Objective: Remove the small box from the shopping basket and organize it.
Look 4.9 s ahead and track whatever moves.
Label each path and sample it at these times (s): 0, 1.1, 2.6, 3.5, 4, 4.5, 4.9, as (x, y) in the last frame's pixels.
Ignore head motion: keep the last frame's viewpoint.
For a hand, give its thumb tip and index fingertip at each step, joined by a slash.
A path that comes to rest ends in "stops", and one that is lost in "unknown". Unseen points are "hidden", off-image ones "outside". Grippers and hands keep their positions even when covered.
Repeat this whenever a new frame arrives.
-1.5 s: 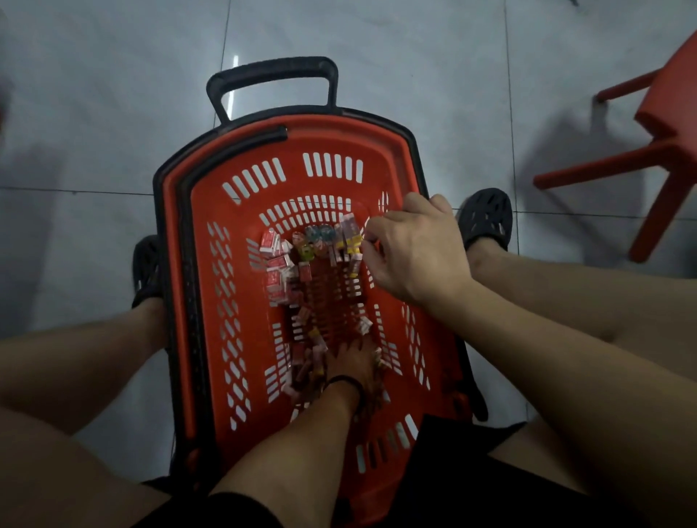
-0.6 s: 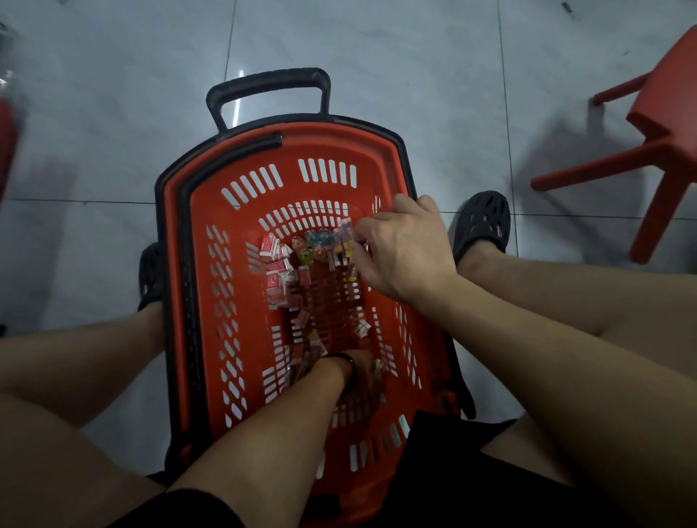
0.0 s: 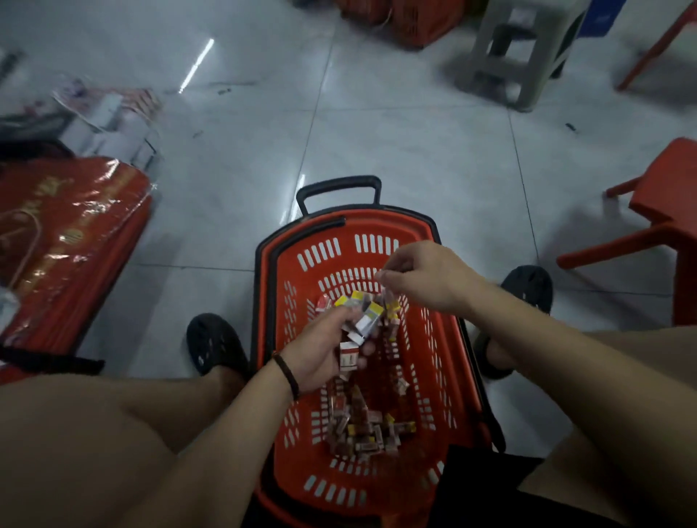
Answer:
bunch of yellow-and-white small boxes: (364, 314) (315, 298) (360, 308) (395, 345) (394, 334) hidden hidden
red-and-white small box: (348, 356) (306, 353) (343, 363) hidden hidden (346, 324) (306, 328)
left hand: (363, 313)/(377, 318) (315, 296)/(338, 297) (368, 312)/(365, 311) (406, 348)/(401, 346) (395, 333)/(397, 345) (303, 273)/(342, 288) (268, 263)/(315, 277)
right hand: (374, 273)/(382, 280) (325, 284)/(331, 279) (396, 212)/(395, 211) (397, 253)/(397, 253) (399, 254)/(401, 254) (359, 332)/(337, 300) (320, 340)/(313, 305)

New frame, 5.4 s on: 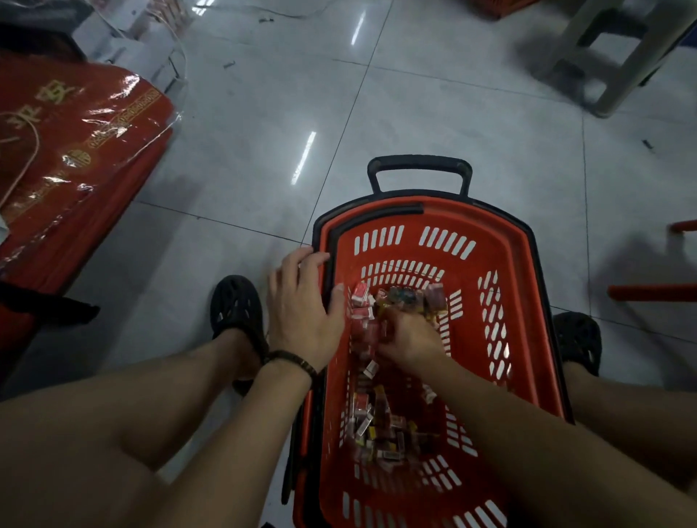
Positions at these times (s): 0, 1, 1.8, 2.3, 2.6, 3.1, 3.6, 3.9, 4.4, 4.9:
white small box with yellow end: hidden hidden hidden hidden hidden hidden (409, 384) (463, 333) (446, 359) (499, 326)
pink-and-white small box: hidden hidden hidden hidden hidden hidden hidden (459, 366) (446, 353) (433, 340)
left hand: (340, 283)/(324, 257) (338, 281)/(330, 261) (337, 281)/(329, 258) (338, 280)/(328, 258) (337, 279)/(328, 264) (336, 278)/(329, 265) (343, 280)/(332, 263) (411, 328)/(446, 341) (427, 330)/(462, 328) (454, 347)/(438, 319)
right hand: (368, 341)/(376, 315) (373, 392)/(372, 361) (347, 432)/(355, 378) (348, 428)/(350, 376) (346, 429)/(349, 393) (363, 432)/(359, 421) (390, 374)/(385, 372) (451, 336)/(443, 336) (452, 370)/(428, 325) (495, 332)/(494, 313)

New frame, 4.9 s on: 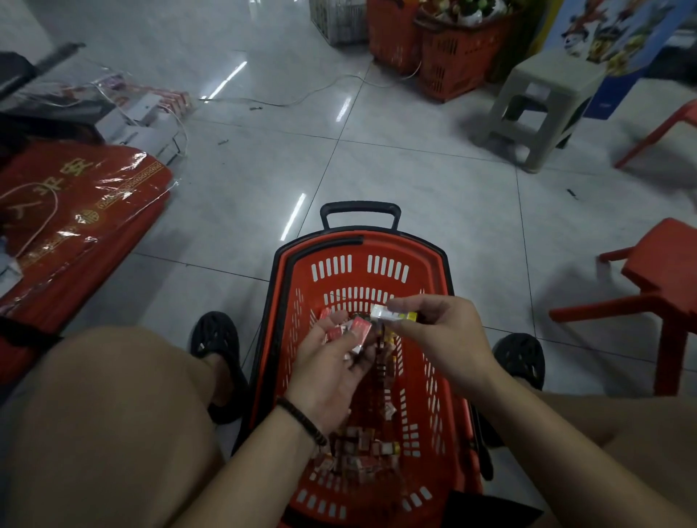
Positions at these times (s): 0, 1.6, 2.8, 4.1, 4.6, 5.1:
white small box with yellow end: (393, 315) (362, 325) hidden hidden hidden hidden
pink-and-white small box: (350, 331) (313, 292) (314, 285) (314, 313) (313, 333) (313, 333)
left hand: (363, 333)/(355, 316) (321, 300)/(336, 291) (329, 303)/(339, 284) (302, 301)/(290, 281) (293, 311)/(287, 291) (293, 340)/(299, 330)
right hand: (390, 319)/(390, 306) (352, 333)/(345, 335) (329, 294)/(333, 297) (318, 321)/(320, 333) (338, 332)/(338, 342) (339, 461)/(338, 412)

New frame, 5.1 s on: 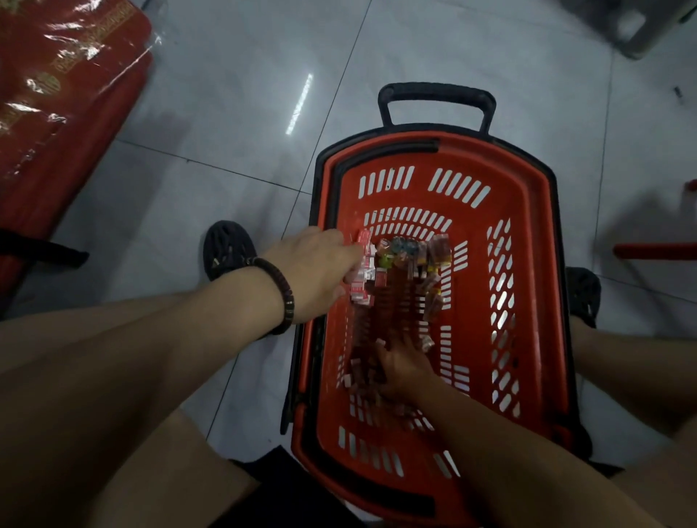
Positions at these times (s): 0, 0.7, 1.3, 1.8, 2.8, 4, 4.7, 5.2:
stack of yellow-and-white small boxes: hidden hidden hidden hidden (550, 268) (500, 218) (568, 214) (599, 261)
left hand: (348, 283)/(357, 270) (344, 281)/(363, 272) (341, 282)/(363, 273) (343, 284)/(362, 276) (454, 200)/(486, 237) (434, 221)/(445, 219) (466, 187)/(485, 201) (495, 248)/(492, 217)
right hand: (376, 391)/(373, 342) (350, 383)/(374, 346) (358, 387)/(365, 369) (349, 386)/(358, 373) (434, 253)/(446, 265) (444, 234)/(443, 215) (470, 223)/(482, 203) (497, 224)/(499, 232)

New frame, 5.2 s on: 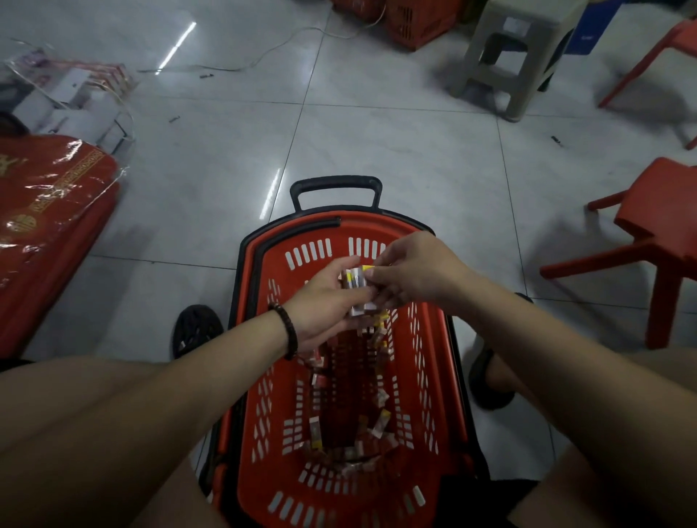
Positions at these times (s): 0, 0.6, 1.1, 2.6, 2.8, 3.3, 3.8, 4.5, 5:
stack of yellow-and-white small boxes: (360, 290) (375, 343) (381, 343) (384, 354) stops
pair of pink-and-white small boxes: hidden hidden hidden hidden hidden hidden (386, 366) (355, 337) (353, 312)
handful of yellow-tipped small boxes: hidden hidden hidden hidden hidden (385, 424) (365, 351) (334, 316) (311, 326)
left hand: (375, 292)/(373, 267) (389, 348)/(379, 347) (387, 345)/(389, 356) (391, 438)/(385, 403) (388, 445)/(386, 418) (391, 435)/(388, 428) (386, 362)/(390, 346) (344, 299)/(366, 301) (336, 318)/(344, 296)
right hand: (368, 273)/(373, 279) (400, 263)/(406, 265) (395, 272)/(399, 274) (390, 285)/(397, 287) (390, 287)/(397, 287) (386, 293)/(393, 293) (382, 306)/(391, 293) (355, 321)/(359, 305) (370, 299)/(373, 290)

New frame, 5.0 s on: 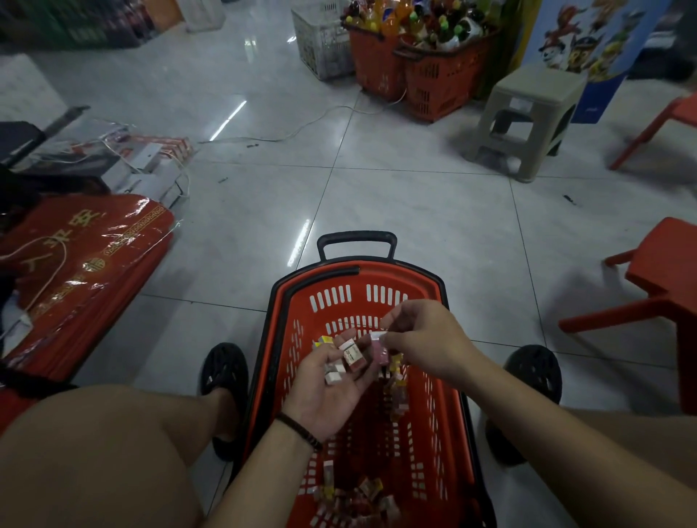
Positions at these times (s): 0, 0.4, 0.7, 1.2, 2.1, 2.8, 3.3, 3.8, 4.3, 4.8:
pair of pink-and-white small boxes: (366, 349) (365, 353) (356, 342) (350, 316) (338, 427) (330, 423) (330, 422) (330, 422) (330, 422) hidden
handful of yellow-tipped small boxes: (329, 360) (334, 363) (327, 351) (301, 329) (296, 316) (304, 333) (307, 328) (339, 304) (377, 321) (385, 375)
left hand: (351, 354)/(360, 335) (352, 359)/(369, 335) (344, 347)/(355, 322) (299, 315)/(303, 321) (299, 315)/(296, 309) (296, 328)/(306, 323) (304, 327)/(312, 322) (342, 301)/(342, 291) (379, 322)/(373, 314) (391, 365)/(386, 375)
right hand: (381, 338)/(384, 330) (371, 339)/(372, 337) (361, 328)/(353, 336) (348, 303)/(351, 311) (335, 417)/(336, 425) (343, 422)/(343, 416) (340, 406)/(345, 401) (359, 298)/(371, 301) (390, 298)/(395, 300) (411, 298)/(414, 304)

